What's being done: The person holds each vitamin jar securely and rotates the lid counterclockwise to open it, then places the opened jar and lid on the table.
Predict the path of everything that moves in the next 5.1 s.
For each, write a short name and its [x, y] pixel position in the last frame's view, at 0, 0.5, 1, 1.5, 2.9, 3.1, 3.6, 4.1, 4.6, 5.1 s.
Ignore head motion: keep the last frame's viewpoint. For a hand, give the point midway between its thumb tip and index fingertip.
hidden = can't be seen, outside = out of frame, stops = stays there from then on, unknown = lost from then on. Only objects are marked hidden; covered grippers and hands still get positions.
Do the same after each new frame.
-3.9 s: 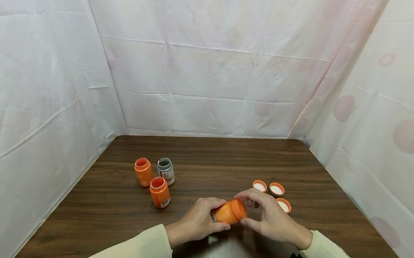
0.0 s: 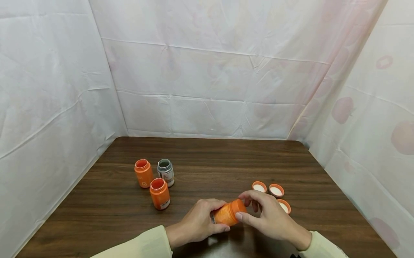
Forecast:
orange vitamin jar: [224, 215] [224, 215] [224, 215] [223, 215] [224, 214] [224, 214] [223, 213] [223, 211] [220, 210] [220, 208]
orange lid with white liner: [239, 208] [239, 208] [240, 209] [240, 209] [242, 208] [242, 208] [244, 206] [247, 205] stops
left hand: [230, 221] [231, 222] [231, 222] [230, 222] [229, 221] [229, 221] [229, 219] [227, 217] [224, 216] [223, 214]
right hand: [237, 209] [237, 211] [236, 214] [236, 214] [240, 213] [240, 212] [243, 211] [245, 209] [247, 207] [248, 207]

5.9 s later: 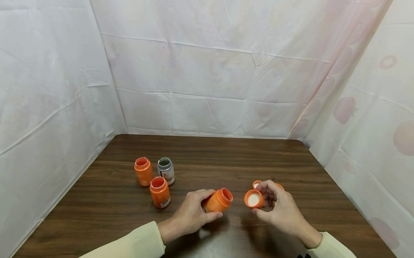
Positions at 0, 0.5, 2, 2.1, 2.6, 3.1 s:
orange vitamin jar: [217, 202] [213, 196] [201, 189] [200, 189] [194, 186] [190, 187]
orange lid with white liner: [254, 199] [256, 198] [264, 202] stops
left hand: [220, 206] [215, 200] [202, 192] [201, 191] [194, 188] [190, 188]
right hand: [255, 204] [256, 201] [265, 205] [265, 206] stops

